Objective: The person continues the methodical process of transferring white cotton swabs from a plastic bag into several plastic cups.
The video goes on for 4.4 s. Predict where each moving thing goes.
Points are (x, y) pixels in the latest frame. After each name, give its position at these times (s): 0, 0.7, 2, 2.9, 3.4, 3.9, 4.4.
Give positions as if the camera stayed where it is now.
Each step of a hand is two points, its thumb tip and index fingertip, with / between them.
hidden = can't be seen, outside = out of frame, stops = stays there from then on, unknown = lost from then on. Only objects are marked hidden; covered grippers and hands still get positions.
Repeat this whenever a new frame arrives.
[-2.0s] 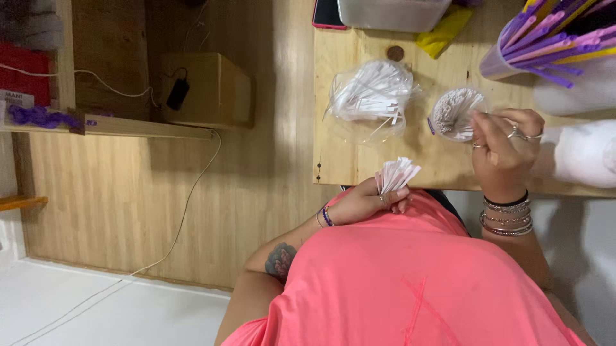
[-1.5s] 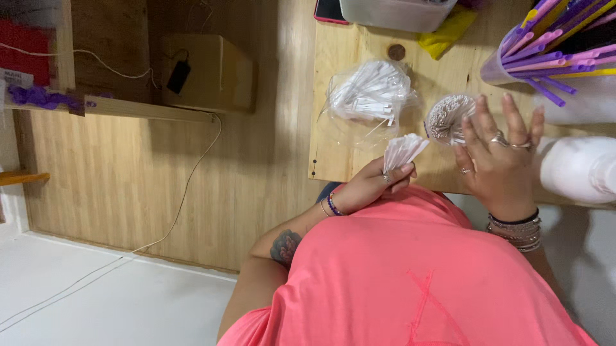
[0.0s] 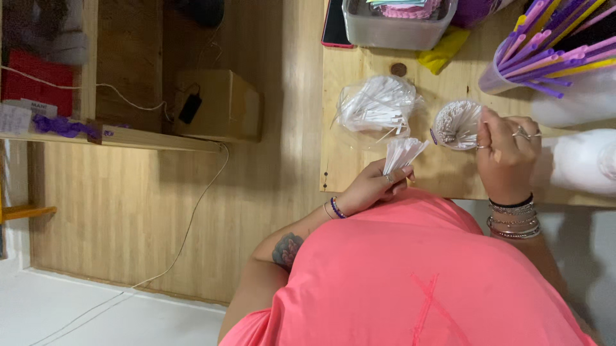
left hand: (410, 167)/(410, 180) (417, 173)/(429, 174) (413, 166)/(420, 179) stops
right hand: (485, 120)/(485, 111) (458, 158)/(460, 158) (474, 134)/(475, 123) (488, 148)/(491, 133) (473, 150)/(485, 129) (442, 157)/(464, 126) (442, 147)/(463, 123)

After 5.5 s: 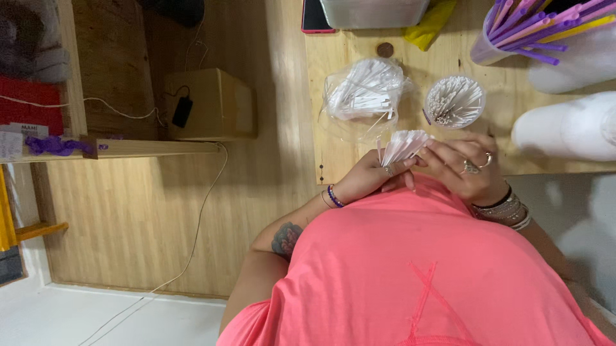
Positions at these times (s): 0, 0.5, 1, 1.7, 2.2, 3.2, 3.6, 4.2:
single white swab: hidden (427, 146) (514, 110) hidden hidden hidden hidden hidden
left hand: (413, 161)/(423, 167) (415, 161)/(416, 184) (409, 155)/(420, 169) (406, 154)/(418, 168) (413, 162)/(422, 172) (406, 152)/(417, 165) stops
right hand: (425, 157)/(423, 150) (425, 167)/(428, 151) (494, 108)/(525, 99) (456, 137)/(460, 132) (431, 157)/(430, 154) (486, 128)/(485, 116) (481, 107)/(479, 99) (467, 132)/(469, 122)

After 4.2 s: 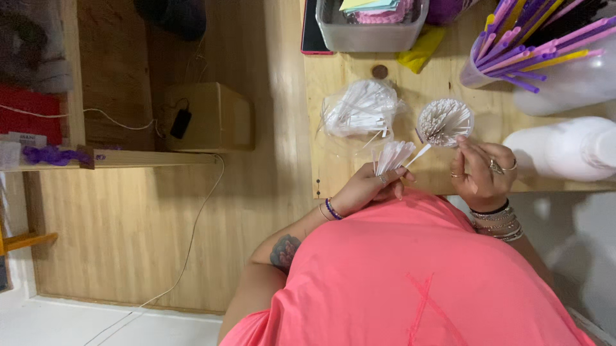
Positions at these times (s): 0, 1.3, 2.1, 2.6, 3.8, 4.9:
bunch of white swabs: (393, 158) (394, 159) (406, 162) (405, 161) (396, 155) (401, 166)
single white swab: (418, 155) (460, 128) hidden hidden hidden hidden
single white swab: hidden hidden hidden (425, 159) (497, 144) hidden
left hand: (402, 169)/(413, 182) (406, 171)/(393, 183) (413, 175)/(418, 180) (414, 175)/(414, 198) (406, 165)/(405, 183) (410, 177)/(413, 191)
right hand: (460, 151)/(461, 143) (467, 128)/(463, 124) (437, 156)/(444, 153) (439, 156)/(443, 152) (481, 142)/(512, 133) (442, 165)/(449, 151)

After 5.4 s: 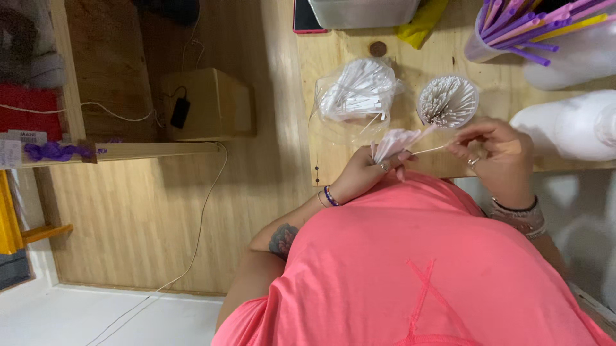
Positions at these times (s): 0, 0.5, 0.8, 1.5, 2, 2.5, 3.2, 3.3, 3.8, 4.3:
bunch of white swabs: (393, 145) (385, 139) (384, 134) (388, 137) (387, 138) (389, 140) (392, 149) (398, 150) (385, 146) (383, 147)
single white swab: (429, 150) (428, 153) (496, 127) (461, 108) hidden hidden hidden hidden hidden hidden
single white swab: hidden hidden (401, 124) (408, 128) (407, 127) (411, 130) (433, 157) (435, 160) (492, 108) (458, 112)
left hand: (405, 156)/(404, 172) (397, 148)/(398, 163) (397, 143)/(401, 161) (400, 148)/(404, 165) (398, 148)/(403, 164) (400, 149)/(408, 165) (405, 157)/(404, 174) (410, 158)/(416, 168) (396, 151)/(401, 167) (391, 154)/(393, 173)
right hand: (447, 145)/(458, 136) (470, 163)/(454, 156) (470, 120)/(467, 116) (470, 105)/(469, 105) (482, 120)/(483, 113) (453, 126)/(461, 107) (465, 156)/(458, 154) (479, 159)/(452, 157) (475, 106)/(476, 108) (467, 109)/(465, 112)

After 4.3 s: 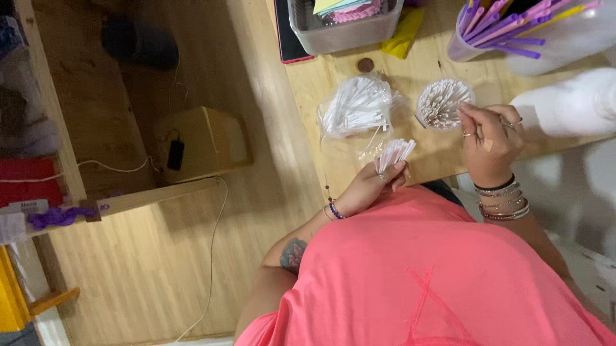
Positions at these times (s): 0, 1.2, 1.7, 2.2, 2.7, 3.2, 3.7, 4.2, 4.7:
single white swab: hidden (518, 128) (491, 101) (460, 100) hidden hidden hidden hidden hidden
single white swab: hidden hidden hidden hidden hidden hidden (420, 160) (515, 121) (460, 100)
left hand: (402, 161)/(408, 179) (401, 163)/(406, 177) (401, 164)/(404, 179) (401, 163)/(405, 179) (404, 165)/(413, 177) (406, 168)/(411, 192) (406, 169)/(408, 188) (403, 167)/(409, 180) (406, 168)/(413, 181)
right hand: (466, 106)/(465, 109) (491, 116)/(512, 110) (472, 103)/(525, 84) (463, 104)/(460, 98) (455, 124)/(462, 102) (422, 166)/(420, 160) (419, 177)/(414, 169) (493, 114)/(513, 115) (463, 100)/(465, 90)

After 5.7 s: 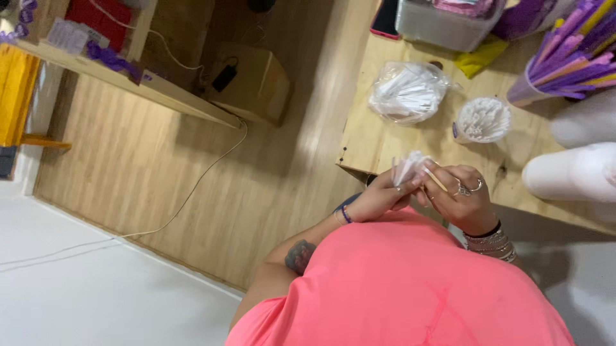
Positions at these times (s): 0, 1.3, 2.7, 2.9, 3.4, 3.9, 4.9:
bunch of white swabs: (408, 168) (414, 144) (431, 147) (432, 147) (424, 139) (422, 137) (427, 146)
single white swab: hidden hidden (444, 157) (452, 158) (525, 147) (498, 124) hidden
left hand: (419, 180)/(422, 179) (422, 154)/(410, 162) (438, 159)/(430, 180) (438, 158)/(430, 177) (430, 149)/(419, 163) (428, 147)/(415, 159) (432, 157)/(431, 162)
right hand: (424, 180)/(422, 173) (508, 131)/(544, 111) (452, 168)/(451, 163) (464, 162)/(461, 162) (508, 145)/(541, 138) (501, 128)/(499, 121) (436, 170)/(445, 159)

